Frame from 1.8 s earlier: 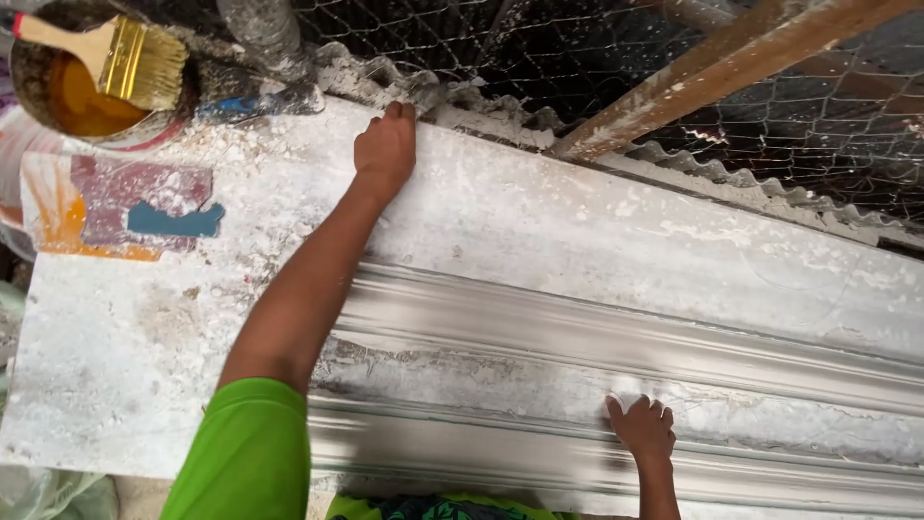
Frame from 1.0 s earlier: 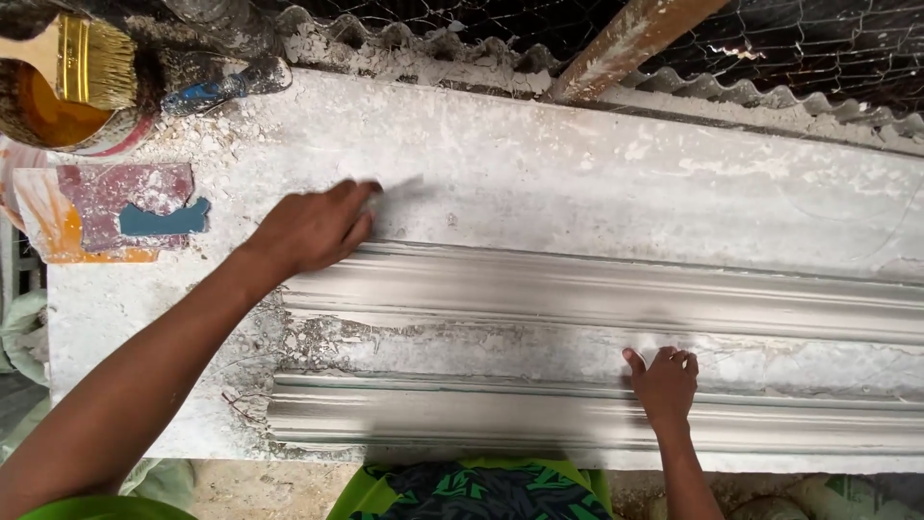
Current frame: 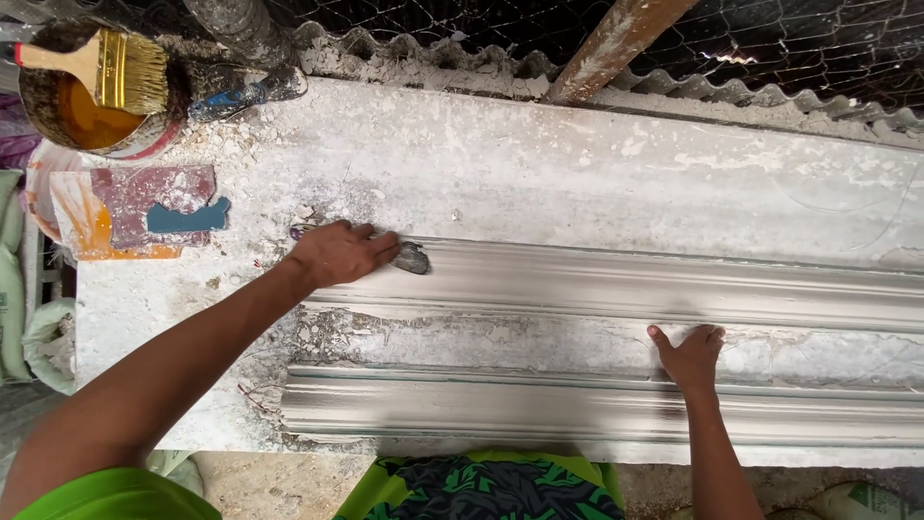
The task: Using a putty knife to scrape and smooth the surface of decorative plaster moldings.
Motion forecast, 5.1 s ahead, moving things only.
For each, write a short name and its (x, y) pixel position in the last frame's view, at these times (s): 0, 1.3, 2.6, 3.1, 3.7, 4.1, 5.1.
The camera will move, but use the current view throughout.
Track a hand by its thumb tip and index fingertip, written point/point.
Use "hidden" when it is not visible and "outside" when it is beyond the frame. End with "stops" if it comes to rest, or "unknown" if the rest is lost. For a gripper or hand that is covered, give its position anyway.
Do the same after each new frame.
putty knife with purple handle: (384, 250) (475, 247) (560, 251) (681, 249) (680, 260) (667, 261) (682, 262)
left hand: (364, 259)/(389, 252) (455, 250)/(477, 250) (545, 261)/(559, 253) (673, 249)/(677, 250) (669, 259)/(675, 260) (654, 265)/(664, 262) (674, 271)/(675, 265)
right hand: (651, 324)/(709, 330) (651, 321)/(707, 326) (653, 320)/(706, 322) (724, 357)/(735, 334) (813, 340)/(844, 337) (822, 340)/(850, 339) (815, 338)/(845, 337)

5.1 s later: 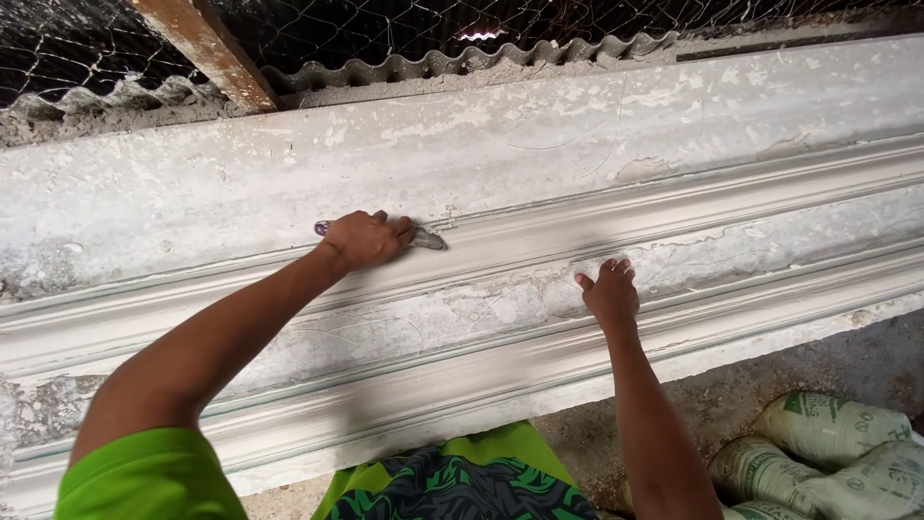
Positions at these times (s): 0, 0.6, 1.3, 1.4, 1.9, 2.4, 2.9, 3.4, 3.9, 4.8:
putty knife with purple handle: (401, 234) (472, 220) (454, 219) (438, 224) (531, 208) (687, 180) (782, 165) (861, 154) outside outside
left hand: (391, 245)/(401, 239) (461, 227)/(467, 224) (439, 220)/(453, 222) (421, 230)/(436, 230) (519, 213)/(529, 211) (673, 181)/(680, 181) (770, 165)/(770, 168) (851, 154)/(847, 158) outside outside
right hand: (579, 271)/(613, 262) (580, 271)/(614, 261) (581, 271)/(614, 261) (581, 272)/(614, 262) (585, 268)/(617, 258) (597, 274)/(616, 259) (814, 254)/(803, 243) outside/(905, 205) outside outside

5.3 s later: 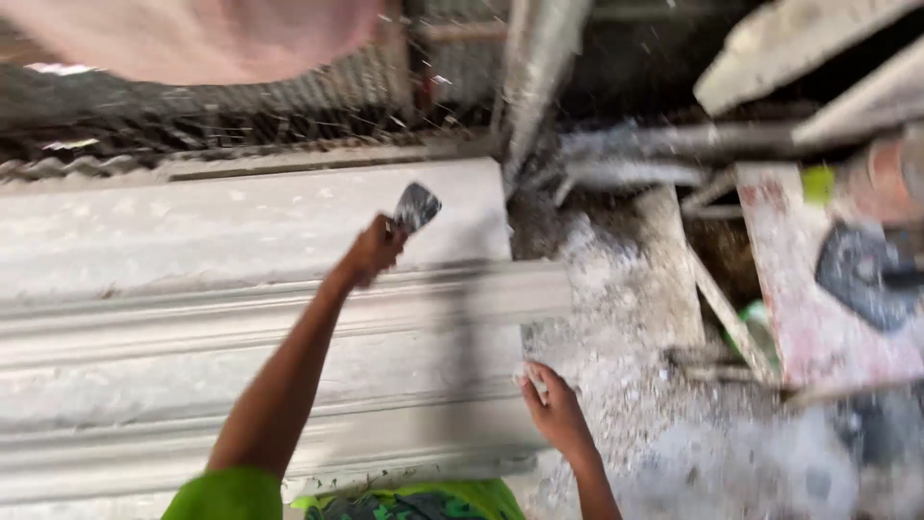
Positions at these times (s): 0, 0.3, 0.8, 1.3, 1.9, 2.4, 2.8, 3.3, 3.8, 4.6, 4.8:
putty knife with purple handle: (404, 220) (238, 397) outside outside outside outside outside outside outside outside outside
left hand: (404, 231)/(393, 234) (247, 411)/(251, 413) outside outside outside outside outside outside outside outside outside
right hand: (524, 381)/(524, 362) (402, 392)/(400, 377) outside outside outside outside outside outside outside outside outside

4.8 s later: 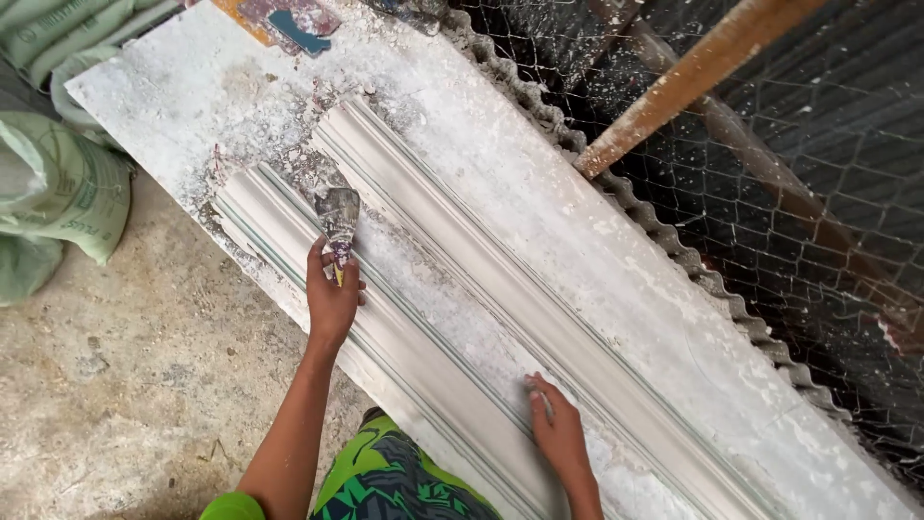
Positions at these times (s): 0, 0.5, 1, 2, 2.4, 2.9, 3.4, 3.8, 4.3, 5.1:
putty knife with purple handle: (338, 235) (348, 223) (355, 169) (389, 199) (422, 226) (460, 264) (500, 301) (546, 350) (610, 413) outside
left hand: (350, 260)/(324, 236) (341, 246)/(337, 227) (321, 169)/(342, 168) (359, 198)/(374, 202) (389, 225)/(402, 229) (426, 262)/(444, 266) (472, 297)/(481, 304) (514, 343)/(529, 347) (587, 412)/(594, 408) outside
right hand: (534, 395)/(526, 378) (589, 471)/(587, 456) (458, 391)/(464, 383) (415, 394)/(425, 389) (414, 414)/(425, 407) (411, 443)/(428, 441) (421, 484)/(438, 473) outside outside outside

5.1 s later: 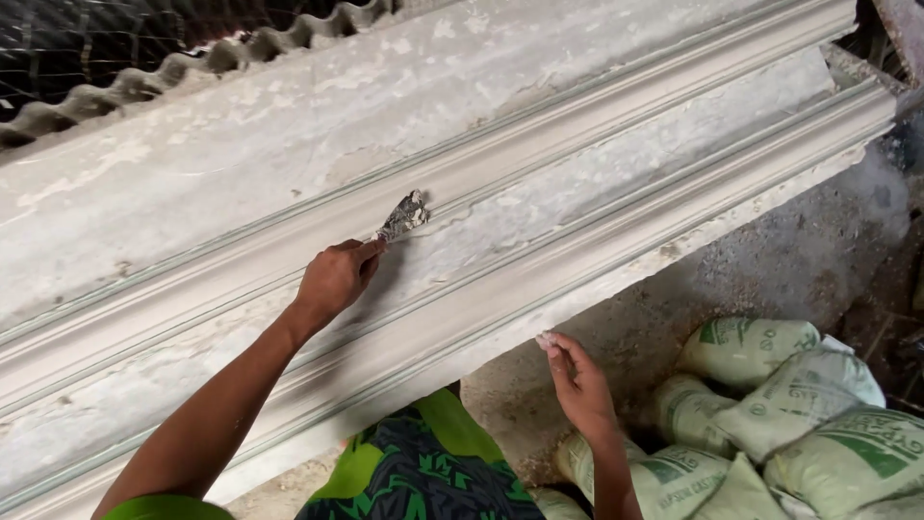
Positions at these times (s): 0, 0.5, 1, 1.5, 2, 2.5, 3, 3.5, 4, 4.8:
putty knife with purple handle: (393, 228) (524, 163) (675, 93) (772, 52) (829, 27) outside outside outside outside (713, 99)
left hand: (375, 258)/(382, 242) (504, 194)/(514, 185) (665, 117)/(662, 116) (765, 72)/(758, 74) (825, 45)/(814, 52) outside outside outside outside (717, 102)/(707, 121)
right hand: (552, 355)/(544, 335) (651, 225)/(640, 217) (796, 110)/(781, 104) (801, 89)/(814, 73) (783, 99)/(807, 76) (799, 92)/(815, 71) (806, 89)/(825, 67) (803, 90)/(824, 68) (790, 102)/(814, 76) (771, 109)/(787, 98)

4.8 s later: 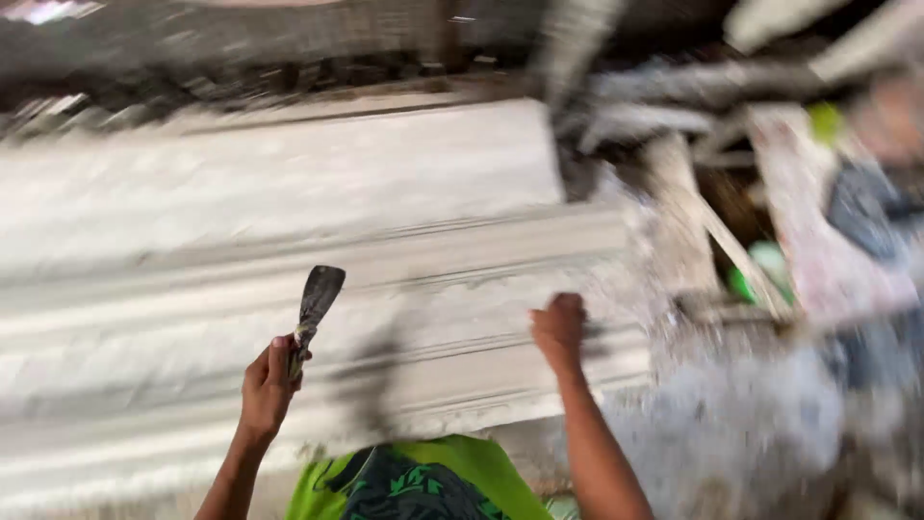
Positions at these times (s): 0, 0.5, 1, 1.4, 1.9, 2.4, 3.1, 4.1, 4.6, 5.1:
putty knife with purple handle: (308, 324) outside outside outside outside outside outside outside outside outside
left hand: (277, 336)/(307, 343) outside outside outside outside outside outside outside outside outside
right hand: (530, 313)/(552, 306) (463, 325)/(467, 314) outside outside outside outside outside outside outside outside

